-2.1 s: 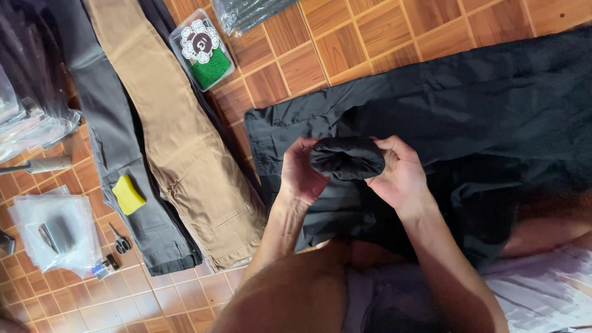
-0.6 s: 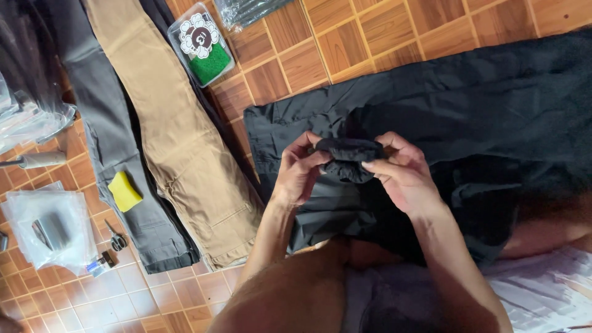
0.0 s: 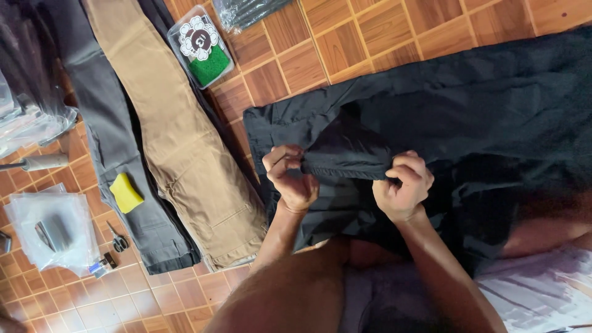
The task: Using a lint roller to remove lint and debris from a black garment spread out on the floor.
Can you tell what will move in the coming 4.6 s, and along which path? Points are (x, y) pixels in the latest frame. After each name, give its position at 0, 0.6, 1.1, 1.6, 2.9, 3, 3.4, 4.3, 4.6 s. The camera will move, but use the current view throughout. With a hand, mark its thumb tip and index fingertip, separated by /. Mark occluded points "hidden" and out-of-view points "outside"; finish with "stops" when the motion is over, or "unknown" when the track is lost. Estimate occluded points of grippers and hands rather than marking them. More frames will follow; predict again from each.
black long-sleeved jacket: (435, 143) (431, 149) (421, 150) (405, 152) (402, 161) (402, 161) (402, 156) (391, 83) (402, 96)
left hand: (311, 167)/(296, 168) (315, 156)/(306, 151) (250, 131)/(263, 126) (269, 129)/(255, 137) (268, 119)/(262, 99) (262, 118)/(254, 101) (259, 119)/(244, 122) (273, 122)/(262, 106) (294, 141)/(288, 117)
right hand: (392, 151)/(388, 172) (356, 157)/(364, 159) (277, 192)/(277, 153) (423, 121)/(448, 86) (549, 57)/outside (554, 54)/outside (564, 44)/(586, 35) (455, 89)/(489, 52) (500, 162)/(512, 144)

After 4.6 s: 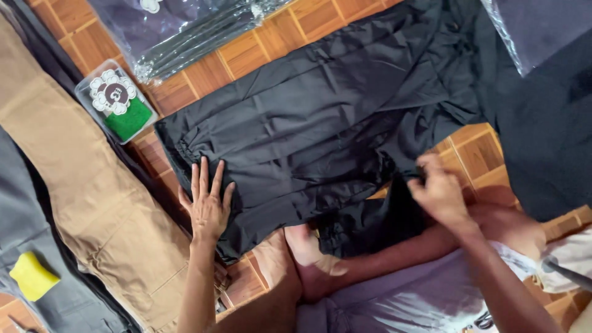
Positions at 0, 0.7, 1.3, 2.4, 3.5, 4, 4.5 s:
black long-sleeved jacket: (328, 130) (344, 138) (322, 117) (333, 114) (323, 110) stops
lint roller with gray handle: (559, 268) (559, 268) (559, 268) (559, 268) (559, 268) (559, 268) (535, 302)
left hand: (232, 185)/(223, 161) (242, 187)/(224, 168) (242, 173)/(222, 150) (250, 217)/(234, 187) (257, 202)/(214, 165) stops
right hand: (415, 178)/(421, 162) (424, 139)/(436, 117) (434, 121)/(438, 107) (468, 146)/(485, 131) (373, 134)/(377, 102) (512, 153)/(529, 139) (531, 289)/(556, 278)

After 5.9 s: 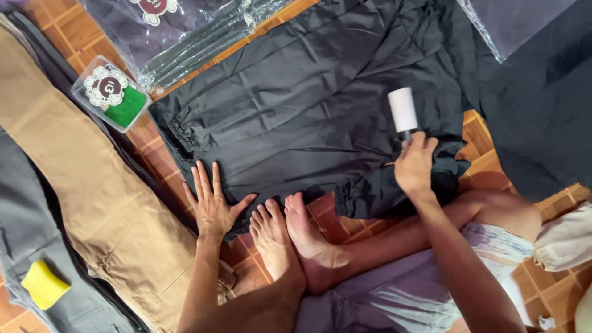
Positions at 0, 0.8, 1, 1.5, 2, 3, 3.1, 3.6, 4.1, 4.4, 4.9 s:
lint roller with gray handle: (403, 113) (330, 124) (354, 110) (396, 103) (401, 95) (205, 190) (201, 190) (223, 157) (228, 153) (209, 205) (251, 146)
left hand: (256, 197)/(215, 163) (254, 196)/(213, 162) (254, 197)/(213, 162) (254, 197)/(214, 162) (253, 196)/(212, 162) (145, 176)/(145, 166) (141, 178)/(141, 168) (163, 180)/(157, 167) (171, 179)/(168, 165) (174, 179)/(171, 166) (201, 204)/(186, 164)
right hand: (405, 145)/(411, 140) (354, 150)/(357, 142) (373, 138)/(374, 134) (423, 129)/(426, 124) (417, 127)/(421, 121) (239, 197)/(238, 192) (237, 194)/(236, 190) (256, 178)/(258, 171) (256, 176)/(256, 168) (247, 201)/(243, 194) (279, 169)/(278, 161)

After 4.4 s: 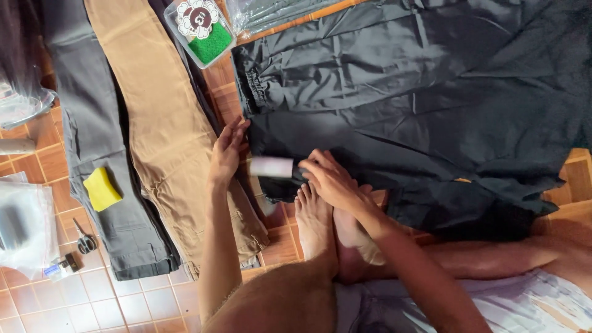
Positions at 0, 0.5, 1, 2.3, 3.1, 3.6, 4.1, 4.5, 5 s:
lint roller with gray handle: (275, 167) (336, 118) (293, 176) (561, 131) outside outside outside outside outside
left hand: (242, 131)/(241, 117) (255, 162)/(253, 119) (255, 165)/(258, 121) (257, 163)/(261, 125) (257, 167)/(267, 130) (291, 216)/(293, 197) (283, 203)/(288, 192) (279, 197)/(285, 187) (286, 204)/(284, 199)
right hand: (306, 173)/(304, 166) (348, 151)/(349, 142) (325, 192)/(317, 182) (559, 167)/(569, 163) outside outside (508, 213)/(562, 193) (514, 207)/(560, 173) outside

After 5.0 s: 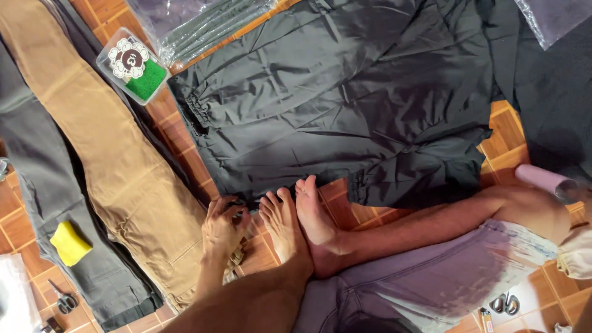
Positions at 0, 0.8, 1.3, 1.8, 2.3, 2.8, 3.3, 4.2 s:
lint roller with gray handle: (550, 183) (347, 135) (334, 152) (333, 149) (430, 74) (384, 88) (351, 109) (345, 179)
right hand: (514, 160)/(542, 136) (369, 147)/(374, 142) (360, 159)/(364, 153) (361, 156)/(364, 152) (445, 108)/(448, 107) (405, 113)/(411, 110) (377, 123)/(380, 118) (374, 180)/(371, 177)

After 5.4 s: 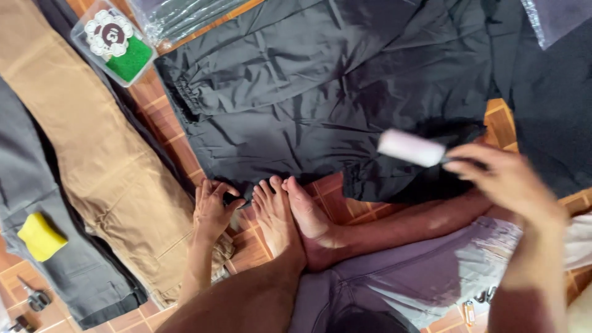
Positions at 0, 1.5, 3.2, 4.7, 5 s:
black long-sleeved jacket: (328, 93) (346, 78) (326, 129) stops
lint roller with gray handle: (413, 149) (554, 179) hidden (391, 55) (314, 84)
left hand: (244, 200)/(235, 192) (206, 187)/(205, 193) (269, 194)/(267, 188) (308, 195)/(309, 192) (309, 195)/(308, 193)
right hand: (455, 170)/(448, 159) (486, 130)/(489, 120) unknown

